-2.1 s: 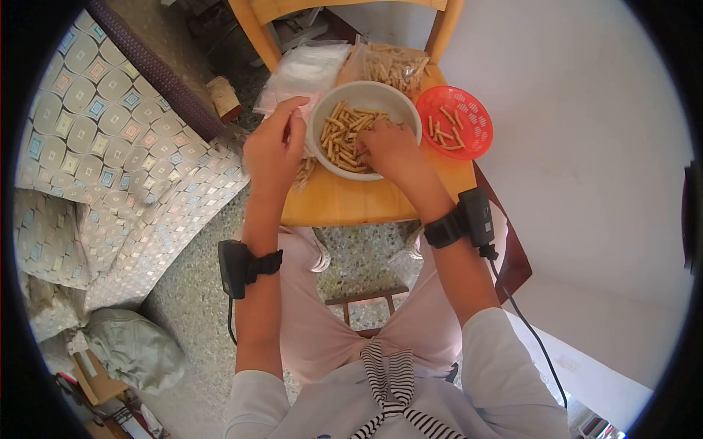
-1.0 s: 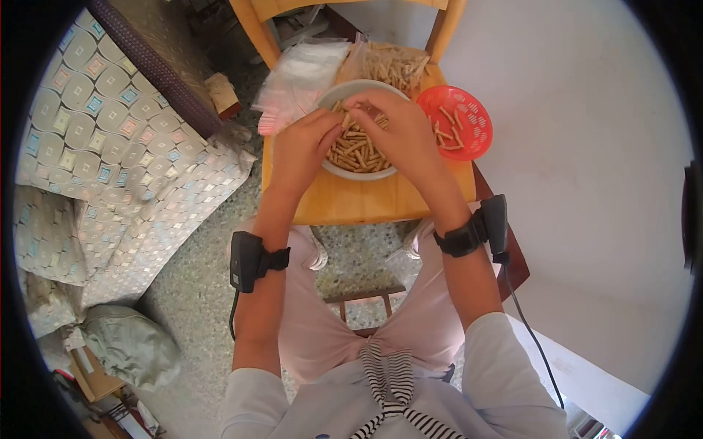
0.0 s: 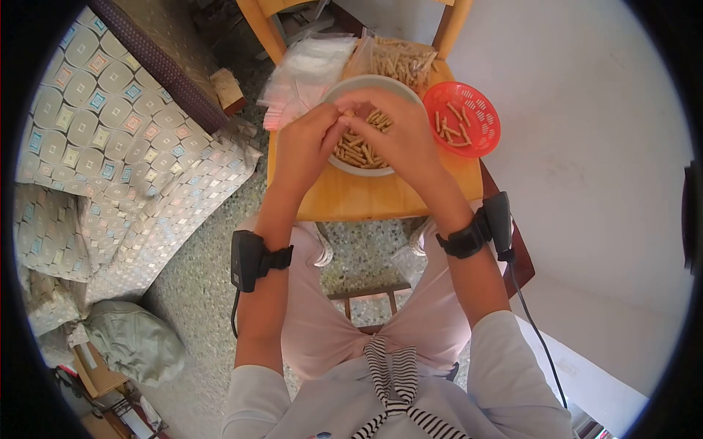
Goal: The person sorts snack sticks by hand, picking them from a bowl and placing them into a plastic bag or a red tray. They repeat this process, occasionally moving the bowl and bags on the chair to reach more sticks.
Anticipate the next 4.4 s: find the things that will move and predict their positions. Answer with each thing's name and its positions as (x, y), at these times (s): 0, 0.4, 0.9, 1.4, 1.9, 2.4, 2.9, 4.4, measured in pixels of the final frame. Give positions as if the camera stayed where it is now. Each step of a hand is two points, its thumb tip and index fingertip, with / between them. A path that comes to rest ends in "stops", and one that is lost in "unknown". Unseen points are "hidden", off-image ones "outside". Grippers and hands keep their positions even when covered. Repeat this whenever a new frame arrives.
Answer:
tan snack stick: (347, 113) (348, 110) (337, 113) (275, 114) hidden hidden hidden hidden
left hand: (343, 124)/(348, 108) (347, 123)/(350, 109) (340, 116)/(339, 104) (292, 98)/(286, 92) (302, 110)/(300, 105) (271, 105)/(276, 102) (321, 112)/(323, 93) (347, 128)/(342, 106)
right hand: (346, 124)/(341, 99) (354, 117)/(349, 102) (352, 118)/(349, 106) (332, 131)/(329, 111) (324, 132)/(317, 128) (366, 150)/(357, 125) (363, 150)/(361, 138) (358, 122)/(352, 109)

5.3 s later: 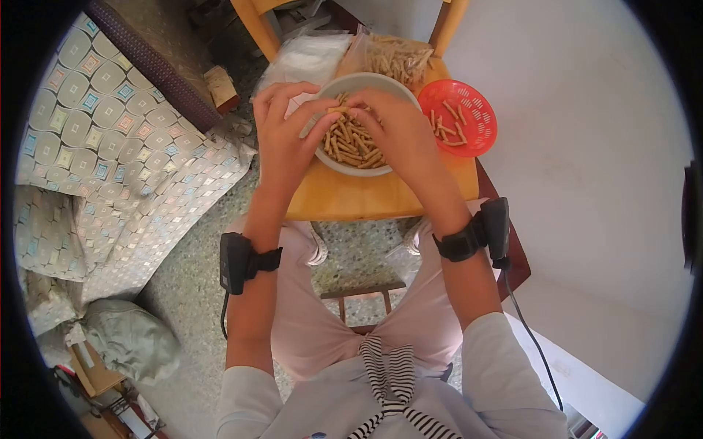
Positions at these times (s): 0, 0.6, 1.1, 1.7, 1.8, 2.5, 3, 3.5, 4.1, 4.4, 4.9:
tan snack stick: (341, 110) (339, 109) (333, 104) (288, 100) (293, 105) hidden hidden hidden hidden hidden hidden
left hand: (333, 120)/(331, 106) (337, 121)/(331, 110) (323, 115)/(318, 106) (289, 108)/(291, 95) (289, 111)/(294, 98) (280, 98)/(281, 95) (336, 133)/(333, 123) (338, 132)/(335, 110) (327, 120)/(326, 102) (320, 127)/(317, 113) (335, 117)/(329, 104)
right hand: (352, 114)/(354, 106) (347, 112)/(350, 102) (343, 123)/(351, 103) (316, 140)/(312, 117) (313, 140)/(309, 120) (340, 142)/(333, 116) (354, 144)/(353, 136) (341, 118)/(334, 105) (339, 119)/(340, 109) (335, 122)/(329, 109) (337, 113)/(336, 95)

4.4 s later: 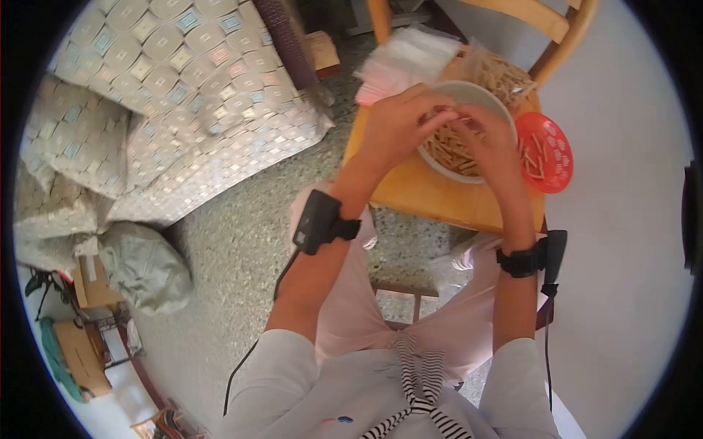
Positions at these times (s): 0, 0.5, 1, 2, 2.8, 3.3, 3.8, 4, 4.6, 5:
tan snack stick: (450, 108) (456, 108) (454, 110) (419, 93) hidden hidden hidden hidden hidden hidden
left hand: (435, 121)/(436, 108) (449, 117)/(447, 103) (450, 115)/(445, 101) (415, 100)/(414, 90) (416, 107)/(412, 100) (423, 101)/(426, 91) (424, 99)/(423, 91) (429, 99)/(427, 93) unknown
right hand: (447, 121)/(444, 107) (459, 114)/(463, 98) (463, 119)/(466, 106) (438, 122)/(448, 90) (442, 119)/(443, 91) (449, 116)/(453, 92) (444, 150)/(452, 139) (437, 145)/(443, 140) (450, 141)/(449, 139) (446, 142)/(446, 141)

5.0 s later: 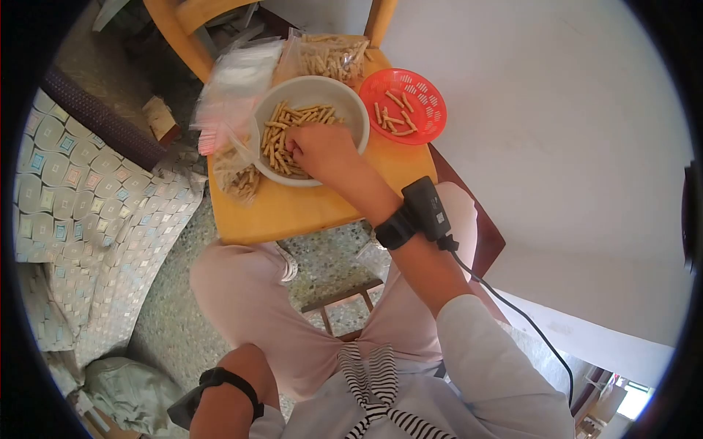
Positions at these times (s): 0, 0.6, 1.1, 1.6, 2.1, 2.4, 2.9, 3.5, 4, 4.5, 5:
tan snack stick: hidden hidden (281, 108) (277, 110) (274, 117) (270, 110) (260, 120) hidden hidden hidden hidden
tan snack stick: hidden hidden hidden hidden hidden hidden hidden hidden hidden (296, 133) (279, 128)
right hand: (295, 151)/(295, 150) (291, 140)/(290, 136) (294, 109)/(294, 97) (297, 110)/(293, 95) (290, 120)/(286, 106) (293, 108)/(290, 98) (281, 121)/(279, 113) (314, 156)/(315, 144) (312, 157)/(311, 154) (301, 139)/(308, 134) (282, 133)/(275, 118)

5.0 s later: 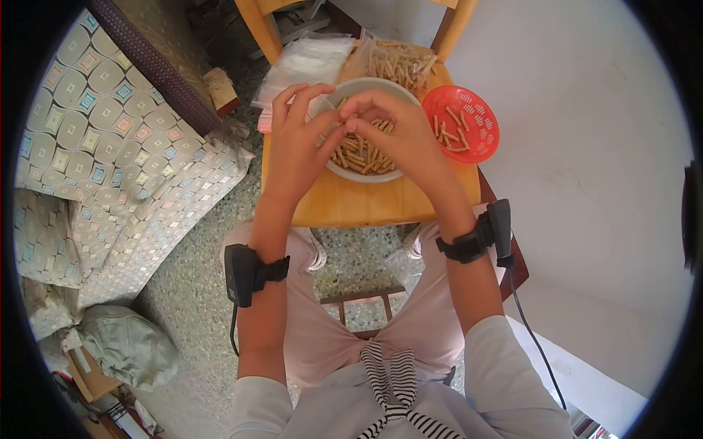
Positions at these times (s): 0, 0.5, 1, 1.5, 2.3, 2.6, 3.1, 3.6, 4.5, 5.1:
partly filled clear zip bag: hidden hidden (307, 151) (308, 151) (312, 148) (307, 140) (312, 136) stops
tan snack stick: (347, 122) (350, 116) (316, 104) (316, 112) hidden hidden hidden hidden hidden hidden
left hand: (341, 130)/(340, 120) (341, 129)/(338, 116) (312, 113)/(308, 102) (315, 115)/(312, 101) (309, 111)/(309, 84) (320, 116)/(319, 92) (335, 121)/(336, 102) (329, 117)/(326, 105) (334, 118)/(325, 107) (334, 121)/(333, 108)
right hand: (350, 127)/(346, 111) (352, 127)/(349, 113) (334, 131)/(338, 107) (332, 130)/(328, 104) (349, 153)/(349, 146) (351, 121)/(351, 113) (348, 116)/(349, 100) (354, 114)/(356, 104) (350, 113)/(352, 103) (345, 121)/(344, 111)

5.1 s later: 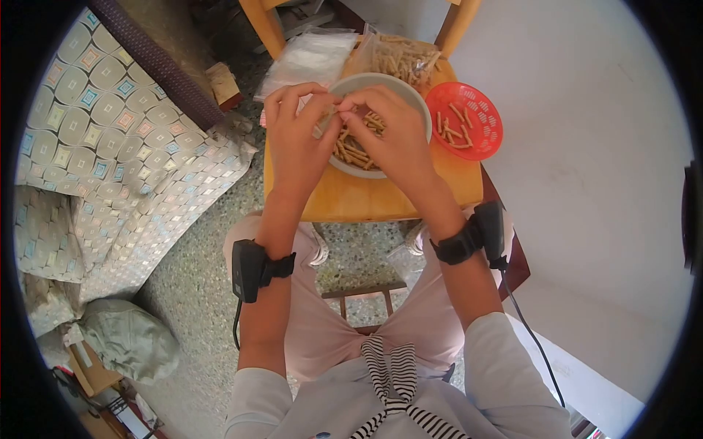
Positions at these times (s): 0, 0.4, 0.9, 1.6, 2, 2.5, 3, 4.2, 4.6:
partly filled clear zip bag: (320, 132) (320, 132) (310, 145) (301, 146) (312, 145) (317, 139) hidden hidden (306, 142)
tan snack stick: hidden hidden hidden hidden hidden hidden (352, 109) (345, 106) (340, 98)
left hand: (337, 117)/(336, 103) (333, 114)/(326, 103) (308, 113)/(283, 76) (276, 101)/(283, 85) (301, 101)/(310, 88) (316, 108)/(323, 92) (351, 123)/(347, 103) (335, 124)/(332, 111) (311, 113)/(295, 78)
right hand: (347, 117)/(346, 106) (347, 113)/(347, 102) (345, 113)/(341, 105) (352, 164)/(348, 149) (358, 167)/(356, 158) (355, 157)/(355, 152) (355, 115)/(357, 101) (362, 106)/(362, 97) (356, 107)/(361, 96)

